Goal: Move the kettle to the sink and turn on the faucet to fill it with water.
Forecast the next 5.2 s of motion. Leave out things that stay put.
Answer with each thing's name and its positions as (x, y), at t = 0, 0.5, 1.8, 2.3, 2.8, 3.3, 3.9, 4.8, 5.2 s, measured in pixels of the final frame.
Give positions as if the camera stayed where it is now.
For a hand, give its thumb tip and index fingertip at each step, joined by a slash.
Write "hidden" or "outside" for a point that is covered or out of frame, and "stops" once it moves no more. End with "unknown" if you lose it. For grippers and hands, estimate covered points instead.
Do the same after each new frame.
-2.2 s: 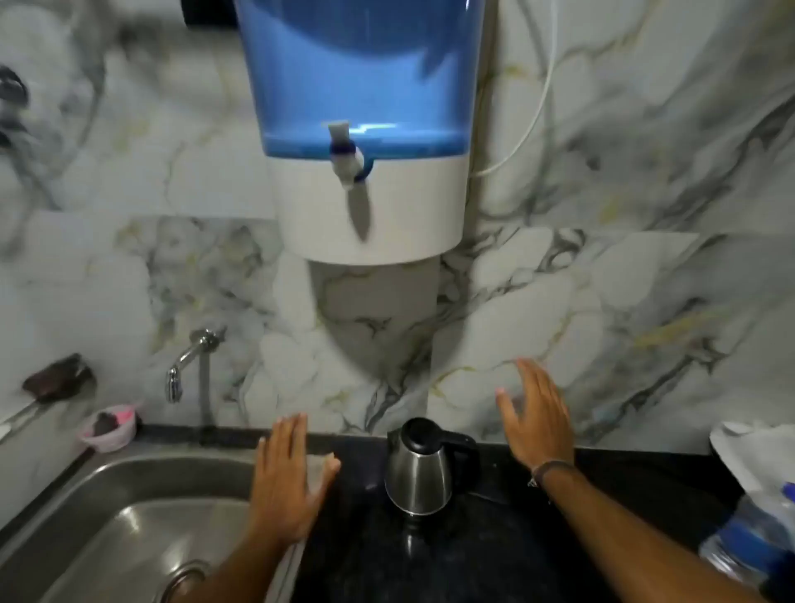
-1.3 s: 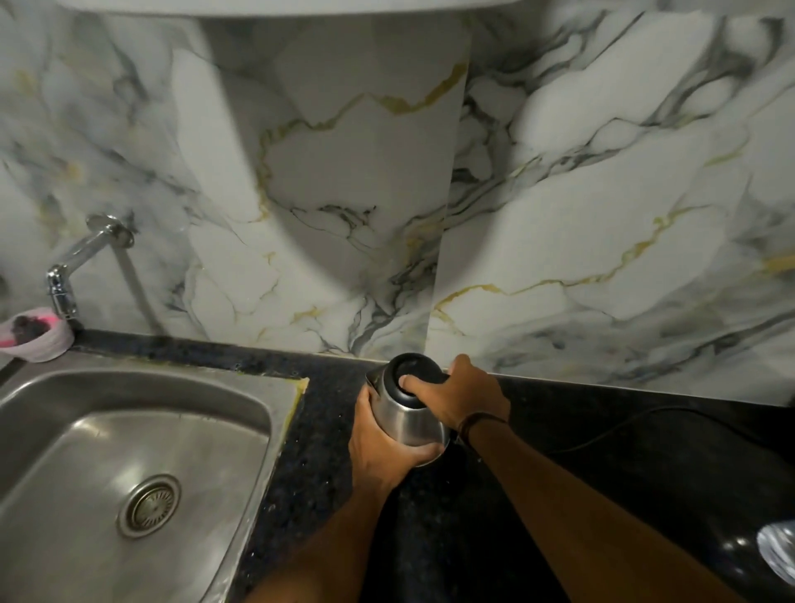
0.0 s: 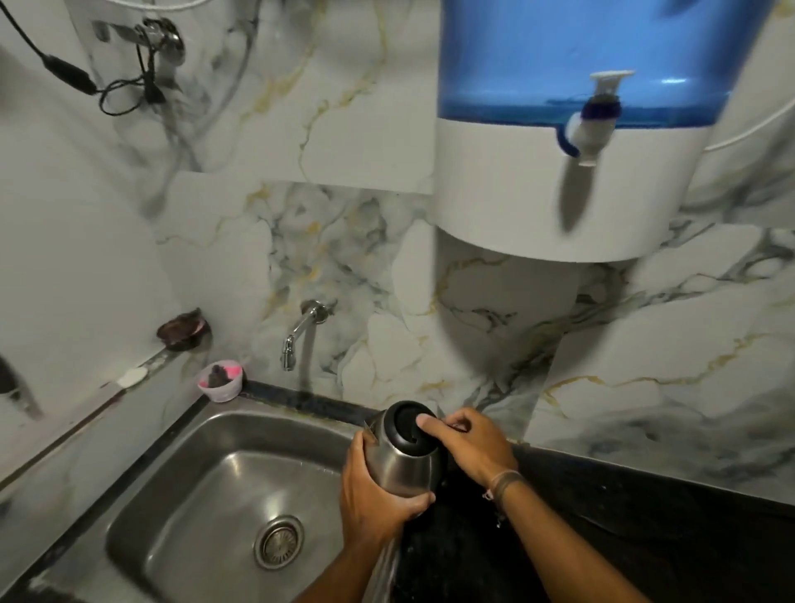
steel electric kettle with black lid and handle: (404, 455) (304, 432) (281, 428) (285, 428) (286, 432) (281, 429) stops
left hand: (438, 501)/(365, 424) (322, 477)/(278, 402) (298, 357)/(279, 367) (295, 364)/(278, 360) (297, 367)/(288, 363) stops
right hand: (419, 420)/(445, 436) (302, 407)/(327, 416) (311, 386)/(307, 406) (312, 381)/(311, 407) (316, 383)/(311, 406) (309, 380)/(304, 404) (309, 381)/(308, 407) (313, 390)/(306, 407) (305, 386)/(302, 409)

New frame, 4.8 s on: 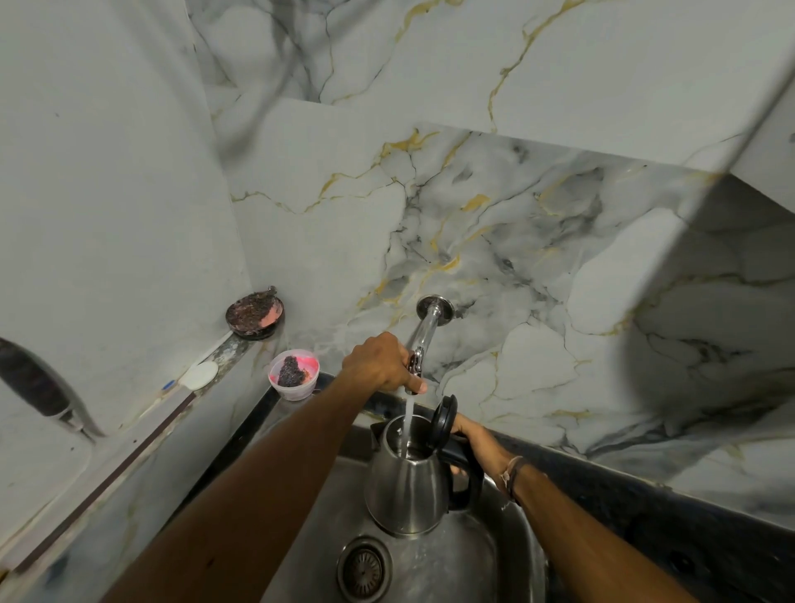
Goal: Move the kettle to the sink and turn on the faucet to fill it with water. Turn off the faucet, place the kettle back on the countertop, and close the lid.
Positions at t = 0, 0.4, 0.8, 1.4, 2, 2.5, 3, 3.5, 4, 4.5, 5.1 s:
steel electric kettle with black lid and handle: (409, 479) (406, 479) (405, 480) (409, 483) (410, 483) (409, 484) (407, 480) (441, 514) (602, 597) outside (778, 566)
left hand: (427, 391)/(406, 380) (427, 391)/(406, 382) (427, 392)/(405, 381) (427, 392)/(405, 382) (427, 392)/(405, 380) (429, 392)/(408, 382) (441, 380)/(398, 379) (444, 591)/(397, 471) outside/(557, 531) outside/(723, 557) outside/(715, 518)
right hand: (445, 421)/(435, 443) (437, 417)/(430, 444) (437, 420)/(429, 447) (437, 425)/(429, 450) (436, 426)/(427, 448) (433, 423)/(424, 448) (434, 424)/(425, 446) (489, 458)/(466, 478) (658, 560)/(645, 580) outside outside

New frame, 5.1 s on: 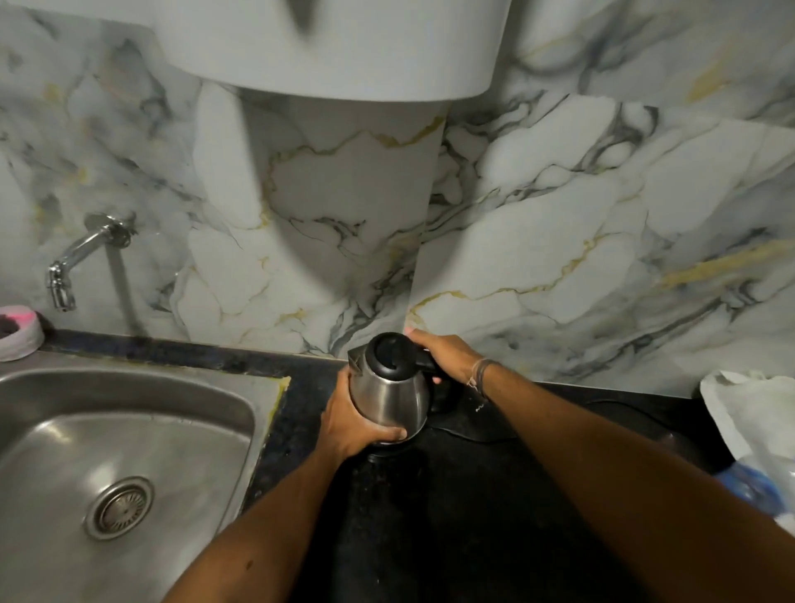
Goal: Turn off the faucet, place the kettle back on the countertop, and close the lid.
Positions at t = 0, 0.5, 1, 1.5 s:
steel electric kettle with black lid and handle: (390, 387) (389, 396) (387, 399) (388, 405)
left hand: (408, 437)/(361, 365) (405, 443)/(363, 374) (400, 447)/(360, 377) (376, 457)/(322, 395)
right hand: (407, 324)/(410, 361) (406, 347)/(406, 368) (408, 347)/(404, 372) (416, 355)/(432, 343)

